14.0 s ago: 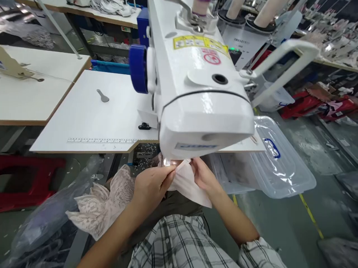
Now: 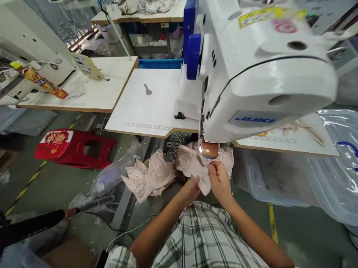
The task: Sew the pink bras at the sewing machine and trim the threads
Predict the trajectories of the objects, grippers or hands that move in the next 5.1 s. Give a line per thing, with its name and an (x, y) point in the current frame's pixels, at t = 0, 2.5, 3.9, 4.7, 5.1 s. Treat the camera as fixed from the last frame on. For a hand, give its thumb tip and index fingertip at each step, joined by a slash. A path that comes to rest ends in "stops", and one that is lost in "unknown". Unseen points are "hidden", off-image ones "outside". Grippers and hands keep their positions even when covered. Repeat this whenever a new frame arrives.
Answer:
pink lace bra: (200, 165) (189, 165) (215, 162) (211, 162) (210, 159)
left hand: (201, 174)/(203, 171) (198, 178)/(194, 184) (209, 175)/(206, 178) (197, 164)/(199, 161) (200, 183)/(202, 155)
right hand: (207, 164)/(206, 165) (201, 179)/(204, 179) (209, 176)/(206, 175) (219, 172)/(215, 171) (223, 157)/(225, 163)

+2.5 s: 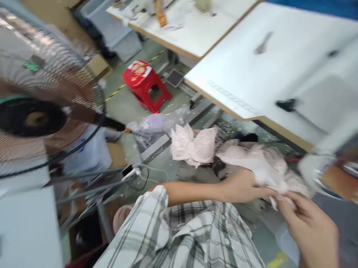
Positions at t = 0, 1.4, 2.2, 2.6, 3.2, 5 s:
pink lace bra: (266, 170) (326, 198) (335, 199) outside (327, 181) (330, 192)
left hand: (275, 194)/(263, 195) (310, 209)/(291, 204) (317, 188)/(299, 180) (325, 219)/outside (294, 184)/(325, 182) (326, 189)/(335, 173)
right hand: (274, 196)/(272, 197) (302, 206)/(292, 200) (351, 224)/(331, 213) outside outside unknown

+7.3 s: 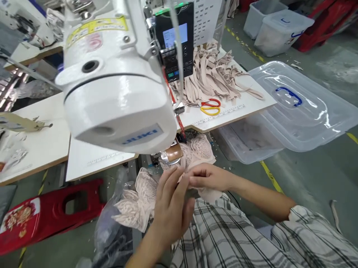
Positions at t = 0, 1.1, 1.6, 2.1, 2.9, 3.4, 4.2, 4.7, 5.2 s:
pink lace bra: (193, 159) (174, 171) (188, 159) (180, 165) (168, 168) (166, 170) (165, 167) (167, 168) (169, 169)
red and yellow scissors: (208, 107) (208, 107) (208, 107) (200, 131) (186, 178) (190, 182) (179, 182) (183, 182) (201, 129)
left hand: (185, 195)/(188, 178) (167, 177)/(174, 183) (172, 170)/(171, 179) (163, 172)/(167, 179) (162, 171)/(167, 180) (156, 174)/(161, 181) (157, 174)/(162, 182) (163, 175)/(165, 184) (159, 174)/(164, 181)
right hand: (188, 181)/(189, 188) (173, 174)/(169, 171) (194, 130)/(186, 129) unknown

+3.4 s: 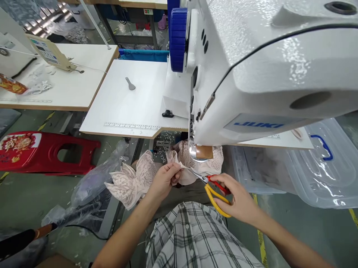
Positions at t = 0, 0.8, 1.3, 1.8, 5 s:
pink lace bra: (191, 164) (189, 161) (190, 162) (196, 165) (204, 160)
red and yellow scissors: (211, 187) (200, 182) (204, 183) (244, 141) (263, 117)
left hand: (182, 164)/(180, 172) (180, 164)/(179, 174) (184, 167)/(182, 176) (187, 166)/(186, 174) (198, 169)/(199, 150)
right hand: (214, 195)/(208, 181) (203, 185)/(196, 176) (206, 186)/(200, 178) (233, 146)/(234, 139) (209, 129)/(206, 127)

